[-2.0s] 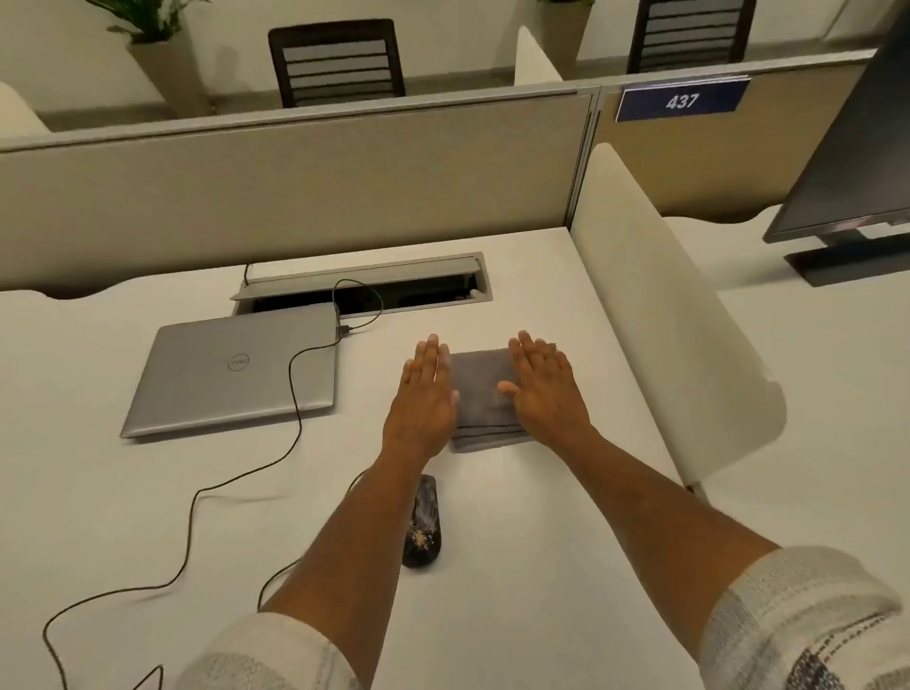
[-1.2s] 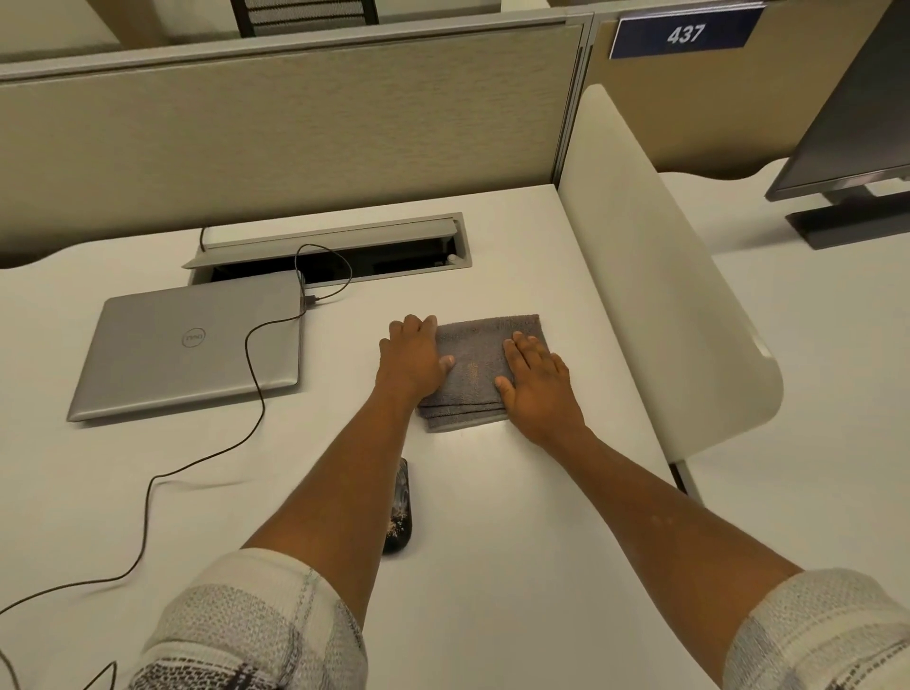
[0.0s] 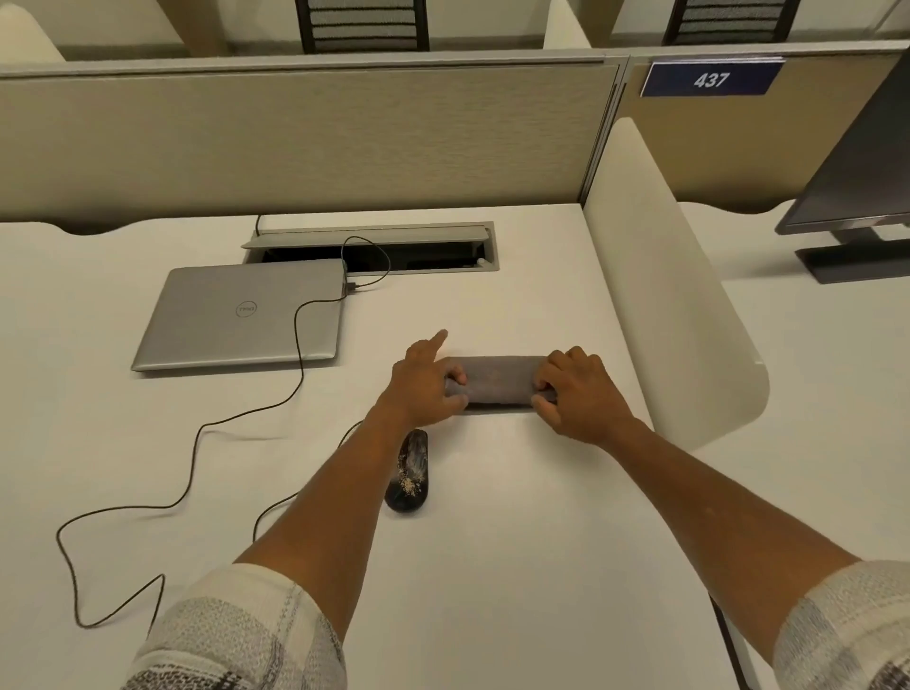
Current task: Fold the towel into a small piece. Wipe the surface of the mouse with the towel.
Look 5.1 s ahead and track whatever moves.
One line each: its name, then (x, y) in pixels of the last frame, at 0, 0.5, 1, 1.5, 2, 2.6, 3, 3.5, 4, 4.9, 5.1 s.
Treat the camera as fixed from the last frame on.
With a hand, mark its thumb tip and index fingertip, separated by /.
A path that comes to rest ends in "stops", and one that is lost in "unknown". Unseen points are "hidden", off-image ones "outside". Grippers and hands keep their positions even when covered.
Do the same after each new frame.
gray towel: (500, 383) (496, 385) (507, 406) (495, 436) (501, 447) (481, 446) (467, 447) (474, 445) (489, 450) (496, 436) (473, 432)
left hand: (459, 398)/(460, 385) (450, 396)/(461, 382) (463, 394)/(435, 363) (457, 391)/(441, 384) (399, 426)/(376, 408) (438, 500)/(376, 477) (429, 495)/(379, 483) (427, 496)/(385, 498) stops
right hand: (545, 398)/(549, 393) (481, 388)/(487, 363) (487, 391)/(495, 376) (456, 409)/(460, 381) (469, 420)/(476, 359) (449, 420)/(417, 384) (432, 431)/(423, 394) (434, 423)/(408, 404) (444, 444)/(428, 437) (455, 428)/(438, 428) (427, 430)/(413, 427)

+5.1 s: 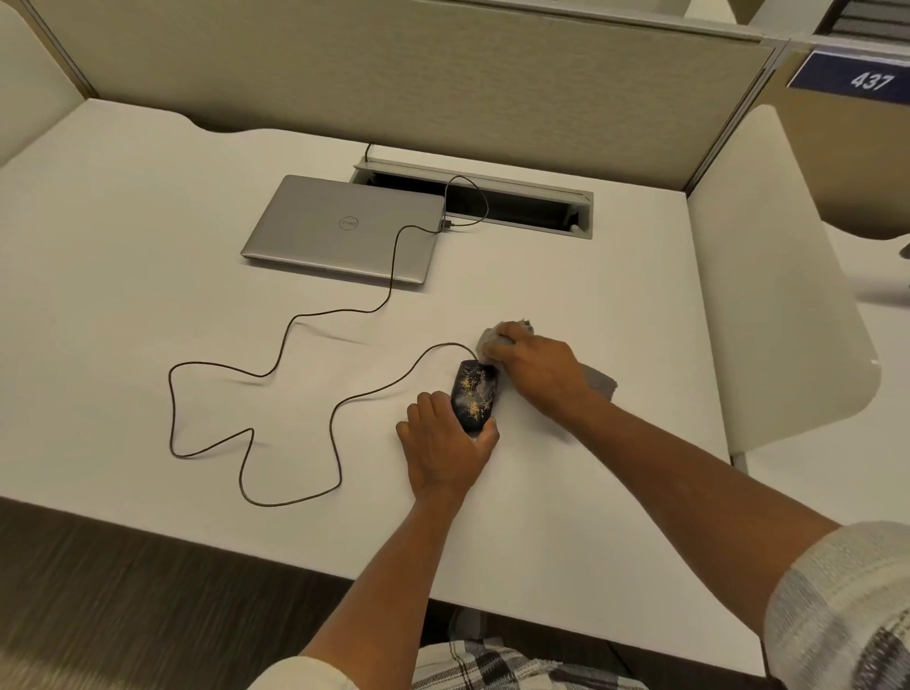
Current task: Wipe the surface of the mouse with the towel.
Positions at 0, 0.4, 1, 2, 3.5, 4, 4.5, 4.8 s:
gray towel: (547, 374) (554, 381) (550, 386) (535, 387) (546, 416) (543, 411) (560, 415) (536, 410)
right hand: (504, 362)/(490, 358) (522, 376)/(502, 374) (510, 385)/(501, 379) (502, 358)/(492, 356) (499, 390)/(490, 376) (499, 378)/(489, 372) (519, 394)/(506, 391) (508, 396)/(516, 351)

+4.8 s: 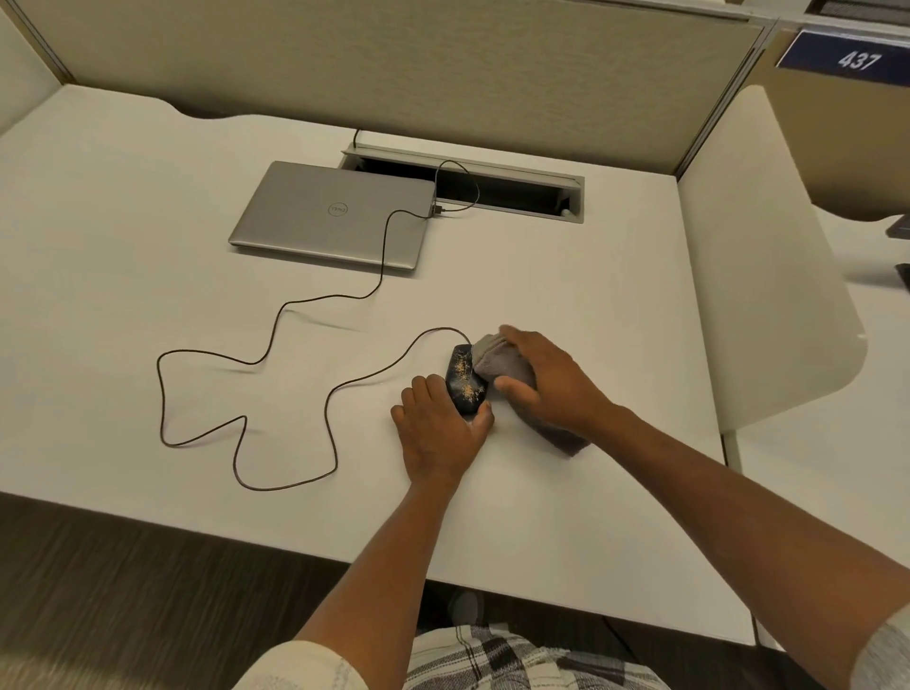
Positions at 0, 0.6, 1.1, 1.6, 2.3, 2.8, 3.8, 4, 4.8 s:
gray towel: (529, 391) (539, 406) (537, 367) (538, 402) (546, 402) (535, 382) (546, 391) (527, 368) (515, 341)
right hand: (502, 378)/(509, 333) (496, 385)/(519, 386) (512, 351)/(517, 295) (495, 378)/(477, 362) (506, 379)/(477, 369) (482, 369)/(479, 355) (495, 358)/(488, 349) (483, 341)/(488, 316) (464, 338)/(463, 334)

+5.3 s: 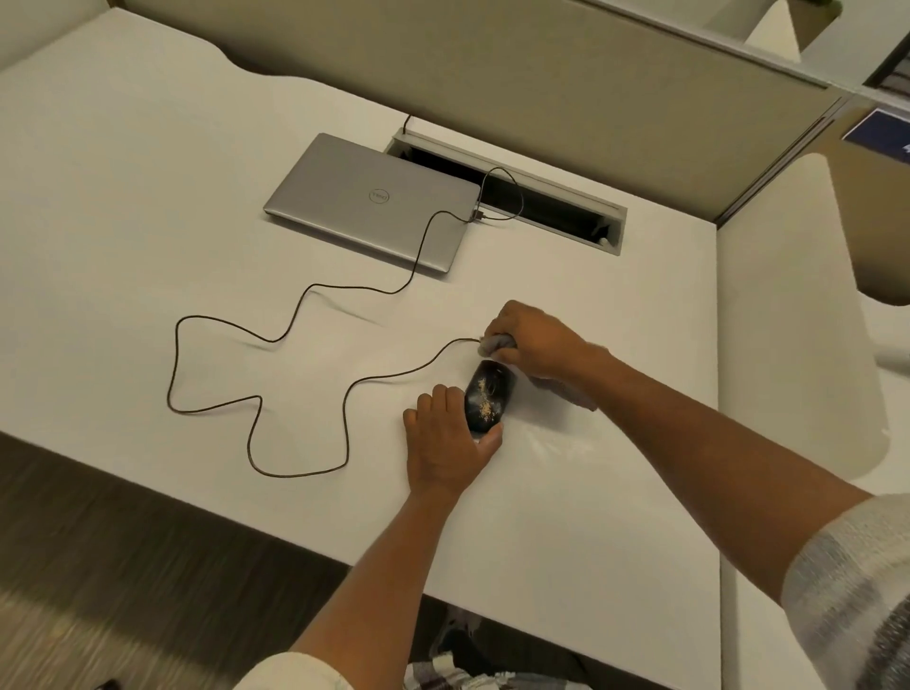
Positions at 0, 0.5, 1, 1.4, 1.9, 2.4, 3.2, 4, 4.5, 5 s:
gray towel: (543, 370) (528, 375) (535, 377) (569, 388) (532, 393) (527, 383) (521, 394) (537, 419) (567, 421) (576, 447)
right hand: (493, 355)/(487, 347) (482, 381)/(471, 374) (484, 376)/(475, 369) (512, 389)/(505, 382) (489, 397)/(484, 378) (493, 366)/(492, 337) (479, 383)/(477, 347) (510, 393)/(483, 376) (534, 386)/(521, 359) (531, 408)/(519, 376)

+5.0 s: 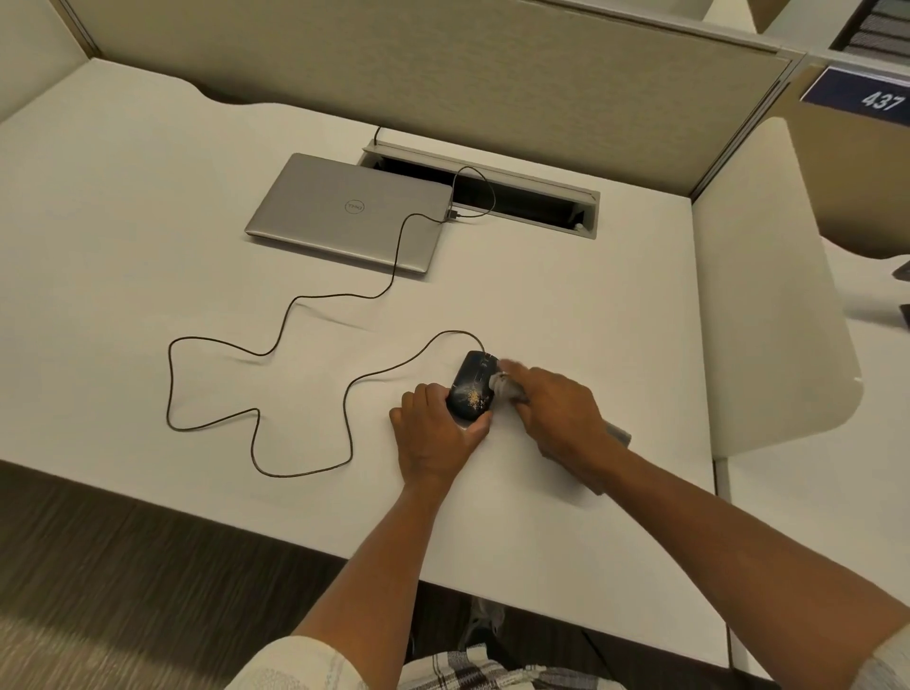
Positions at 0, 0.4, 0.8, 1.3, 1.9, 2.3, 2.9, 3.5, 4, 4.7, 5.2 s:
gray towel: (560, 425) (556, 440) (539, 433) (539, 394) (519, 412) (537, 395) (544, 380) (542, 414) (516, 367) (502, 379) (517, 342)
right hand: (514, 392)/(500, 363) (511, 405)/(497, 403) (480, 413)/(474, 411) (481, 364)/(491, 360) (472, 391)/(475, 370) (484, 370)/(480, 359) (491, 356)/(481, 348) (495, 390)/(486, 384) (486, 360)/(486, 325) (482, 396)/(494, 346) (506, 336)/(515, 309)

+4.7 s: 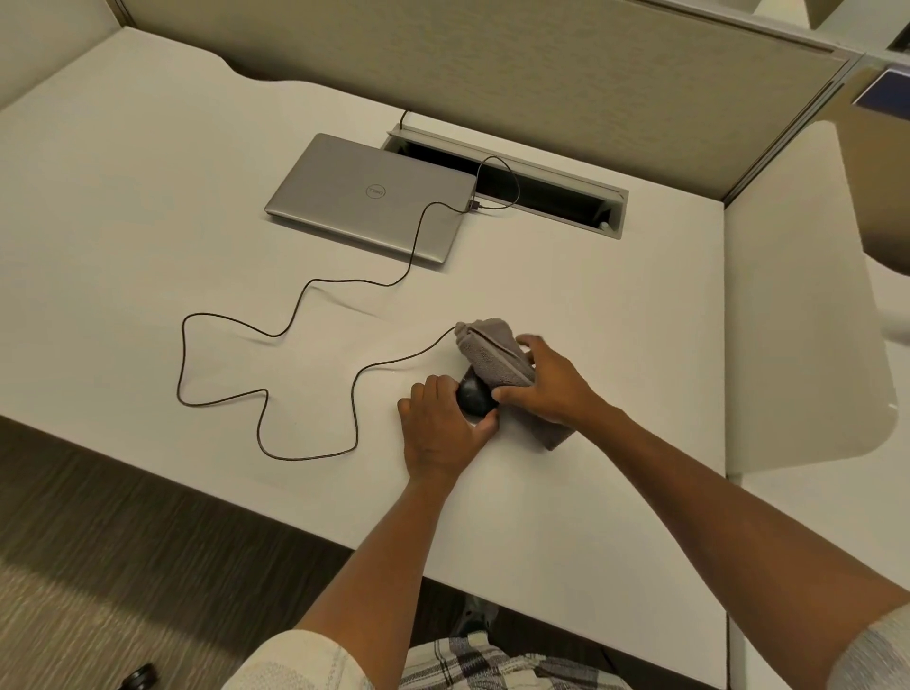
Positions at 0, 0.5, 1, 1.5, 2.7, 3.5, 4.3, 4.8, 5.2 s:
gray towel: (513, 377) (532, 341) (496, 366) (506, 382) (518, 360) (508, 390) (548, 378) (540, 398) (528, 406)
left hand: (496, 411)/(456, 400) (495, 411)/(455, 399) (497, 412)/(455, 401) (495, 411)/(457, 396) (494, 413)/(456, 401) (494, 411)/(454, 402) (468, 379)/(465, 344) (449, 367)/(515, 335) (464, 369)/(522, 346)
right hand: (492, 394)/(507, 343) (521, 334)/(532, 307) (485, 362)/(485, 357) (516, 379)/(492, 355) (513, 352)/(503, 296) (514, 408)/(479, 408) (552, 372)/(539, 337) (544, 395)/(563, 351) (537, 404)/(557, 370)

